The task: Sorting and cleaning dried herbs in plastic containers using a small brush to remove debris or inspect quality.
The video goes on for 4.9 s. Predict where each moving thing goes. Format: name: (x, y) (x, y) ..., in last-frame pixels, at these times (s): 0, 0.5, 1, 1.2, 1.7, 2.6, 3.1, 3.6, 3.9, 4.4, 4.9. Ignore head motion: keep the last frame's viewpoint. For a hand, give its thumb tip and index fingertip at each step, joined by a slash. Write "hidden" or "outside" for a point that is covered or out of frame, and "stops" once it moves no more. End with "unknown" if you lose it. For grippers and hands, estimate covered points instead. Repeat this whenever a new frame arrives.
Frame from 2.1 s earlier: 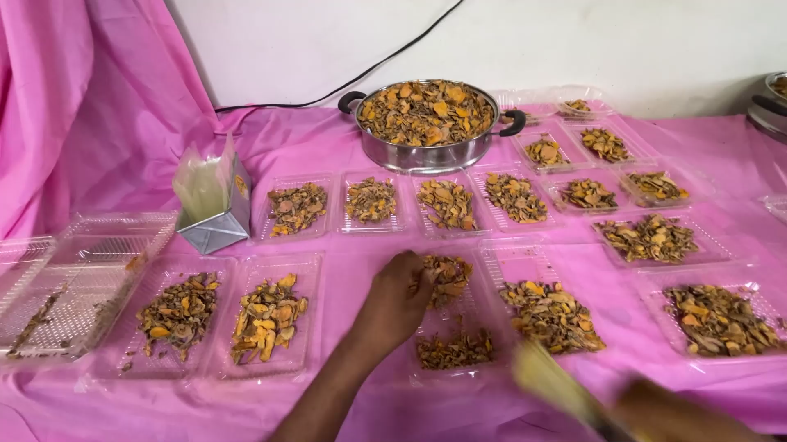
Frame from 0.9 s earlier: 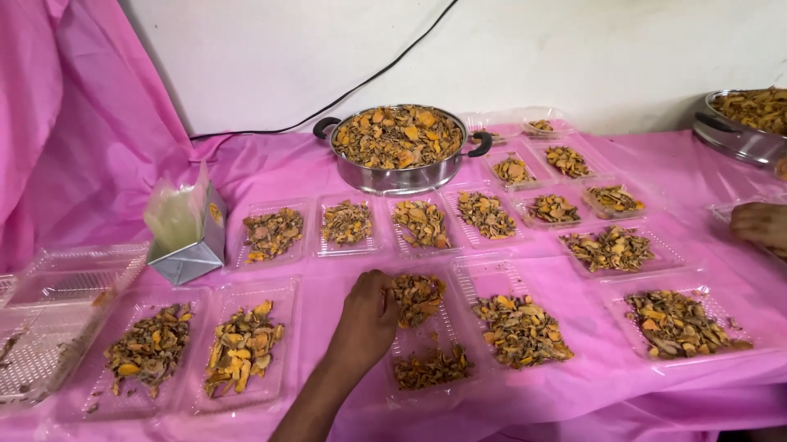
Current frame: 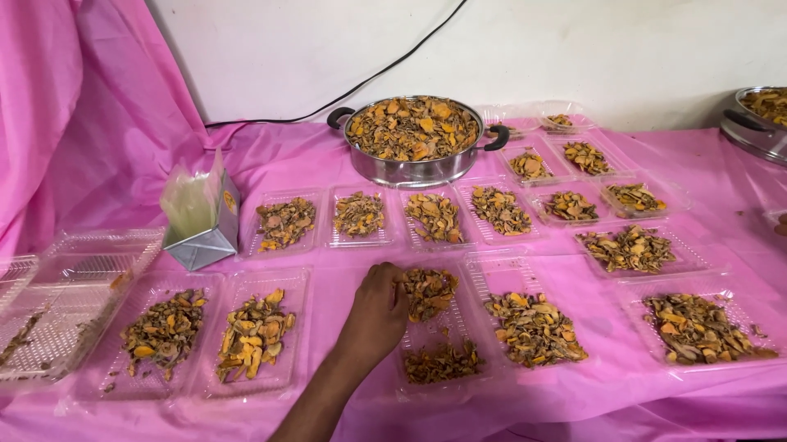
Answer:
small brush with yellow and black handle: hidden hidden (539, 345) (496, 330) (503, 321) (474, 316) (479, 324) (480, 316) (472, 310) (470, 316) (460, 318)
small dried herb piece: hidden hidden hidden hidden hidden hidden (444, 333) (438, 326) (431, 314) (430, 313) (424, 310)
left hand: (401, 289)/(403, 285) (400, 329)/(407, 317) (406, 339)/(422, 301) (405, 334)/(420, 295) (404, 334)/(420, 296) (416, 321)/(428, 304) (437, 336)/(441, 339) (430, 331)/(437, 330) (425, 324)/(432, 324) (426, 317)/(424, 322) (419, 318)/(417, 321)

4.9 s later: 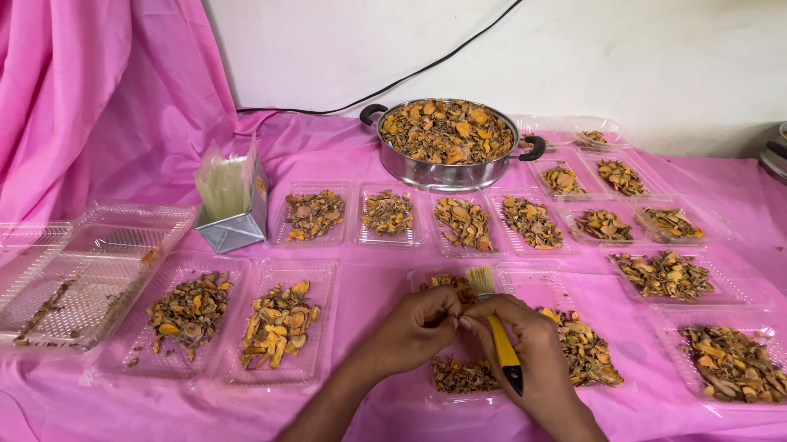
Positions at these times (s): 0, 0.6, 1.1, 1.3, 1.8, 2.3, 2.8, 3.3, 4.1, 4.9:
small brush with yellow and black handle: (498, 331) (523, 378) (512, 378) (542, 365) (501, 331) (501, 338) (534, 340) (541, 382) (512, 350) (528, 333)
small dried herb piece: (459, 319) (451, 305) (449, 301) (455, 305) (460, 309) (464, 314) (455, 312) (449, 302) hidden hidden
left hand: (450, 327)/(450, 330) (449, 311)/(449, 319) (453, 305)/(449, 312) (449, 313)/(447, 317) (459, 309)/(457, 315) (464, 319)/(467, 319) (450, 321)/(446, 323) (446, 309)/(447, 310) (425, 299)/(434, 300) (463, 321)/(467, 324)
right hand: (470, 320)/(462, 318) (497, 350)/(492, 346) (488, 355)/(482, 346) (506, 335)/(493, 330) (474, 328)/(467, 307) (483, 338)/(471, 319) (513, 335)/(504, 297) (521, 375)/(520, 349) (493, 373)/(465, 369) (489, 350)/(494, 356)

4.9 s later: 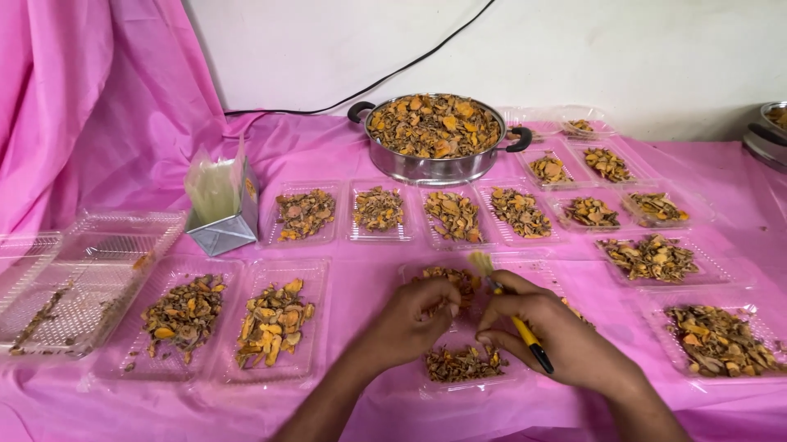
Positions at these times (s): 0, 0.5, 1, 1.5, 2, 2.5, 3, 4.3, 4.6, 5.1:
small brush with yellow and black handle: (515, 318) (512, 309) (504, 311) (499, 306) (494, 309) (502, 346) (484, 363) (493, 305) (488, 304) (525, 335)
small dried herb piece: hidden (464, 310) (460, 304) (455, 296) (451, 295) (442, 300) (436, 294) hidden hidden hidden
left hand: (453, 310)/(457, 313) (462, 317)/(461, 324) (454, 310)/(452, 318) (452, 304)/(448, 315) (445, 301)/(448, 307) (442, 311)/(437, 307) (436, 304)/(428, 301) (457, 307)/(463, 304) (451, 316)/(455, 312) (447, 311)/(443, 308)
right hand: (479, 336)/(483, 342) (475, 311)/(469, 308) (467, 305)/(466, 303) (461, 301)/(464, 301) (458, 303)/(458, 295) (478, 329)/(489, 298) (470, 355)/(468, 356) (473, 306)/(464, 299) (462, 306)/(460, 298) (505, 330)/(501, 319)

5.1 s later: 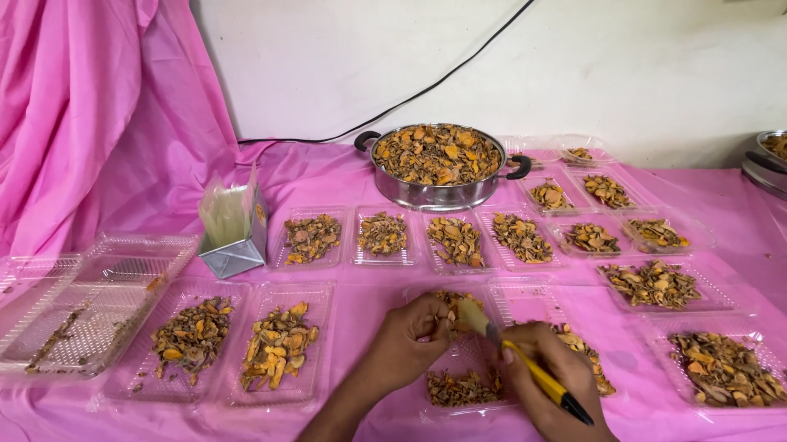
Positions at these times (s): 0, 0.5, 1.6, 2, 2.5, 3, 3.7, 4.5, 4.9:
small brush with yellow and black handle: (524, 360) (489, 379) (571, 346) (510, 353) (479, 351) (498, 347) (490, 351) (489, 325) (496, 376)
small dried herb piece: hidden hidden hidden hidden hidden hidden hidden (453, 329) (440, 319)
left hand: (447, 335)/(443, 332) (442, 322)/(445, 322) (425, 315)/(425, 324) (418, 325)/(421, 328) (423, 321)/(426, 328) (448, 330)/(455, 332) (444, 328)/(452, 333) (449, 334)/(450, 342) (439, 332)/(437, 333)
right hand: (504, 355)/(500, 343) (479, 371)/(475, 362) (551, 341)/(530, 333) (509, 383)/(495, 397) (468, 386)/(468, 392) (474, 375)/(473, 381) (471, 381)/(469, 389) (463, 328)/(457, 332) (481, 367)/(484, 353)

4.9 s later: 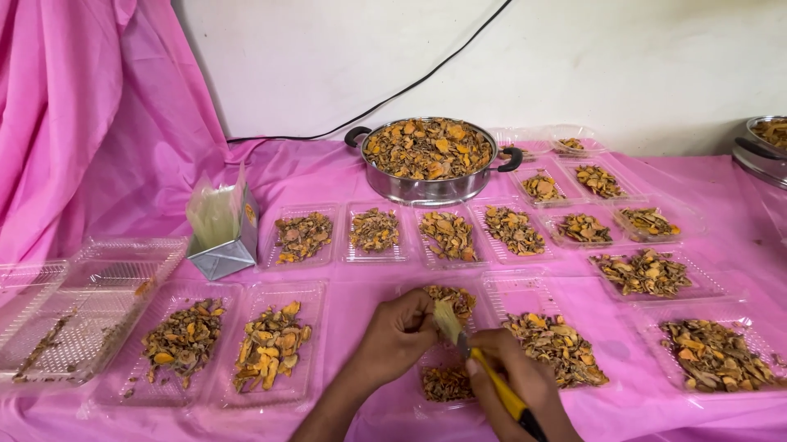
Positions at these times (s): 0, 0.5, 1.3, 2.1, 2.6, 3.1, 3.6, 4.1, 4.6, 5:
small brush with yellow and black handle: (489, 373) (520, 372) (495, 354) (527, 373) (492, 384) (581, 361) (493, 343) (472, 366) (475, 367) (488, 354)
small dried herb piece: (434, 317) (443, 319) (456, 333) (446, 330) (433, 315) hidden hidden hidden hidden hidden
left hand: (434, 330)/(431, 331) (432, 327)/(428, 333) (451, 332)/(450, 344) (441, 339)/(437, 343) (435, 327)/(434, 332) (421, 301)/(418, 314) (412, 309)/(418, 310) (411, 316)/(422, 306) (412, 312)/(422, 312) (411, 312)/(420, 314)
right hand: (475, 364)/(478, 350) (499, 366)/(494, 361) (469, 349)/(462, 333) (501, 360)/(500, 331) (477, 380)/(472, 364) (552, 347)/(528, 330) (480, 354)/(444, 352) (449, 396)/(432, 398) (448, 392)/(440, 395) (462, 384)/(464, 382)

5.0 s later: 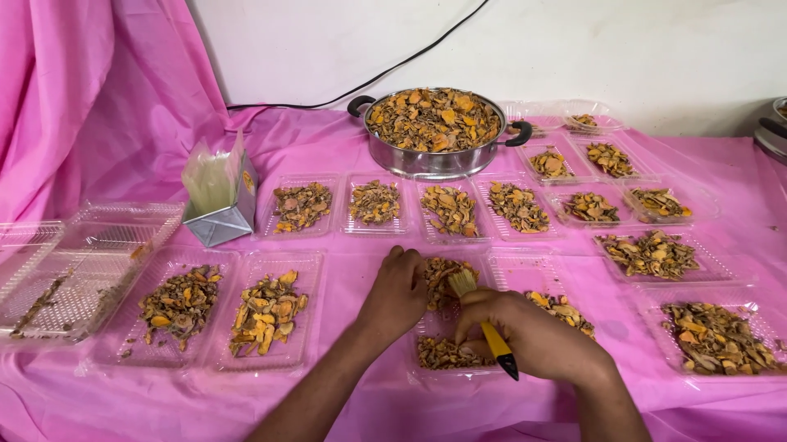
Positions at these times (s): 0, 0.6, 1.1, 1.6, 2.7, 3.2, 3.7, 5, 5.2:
small brush with yellow and black handle: (486, 325) (496, 323) (489, 329) (505, 318) (504, 320) (454, 340) (460, 342) stops
left hand: (410, 284)/(419, 285) (416, 283)/(422, 287) (417, 283)/(422, 288) (440, 294)/(449, 294) (453, 329)/(459, 327) (404, 278)/(415, 277) (410, 296)/(422, 282) (407, 299)/(416, 292) (407, 302)/(418, 292)
right hand: (457, 354)/(460, 352) (467, 349)/(483, 351) (472, 346)/(455, 344) (478, 340)/(474, 338) (470, 314)/(461, 311) (435, 355)/(426, 363) (431, 362)/(434, 367) (424, 361)/(429, 369) (430, 364)/(426, 370)

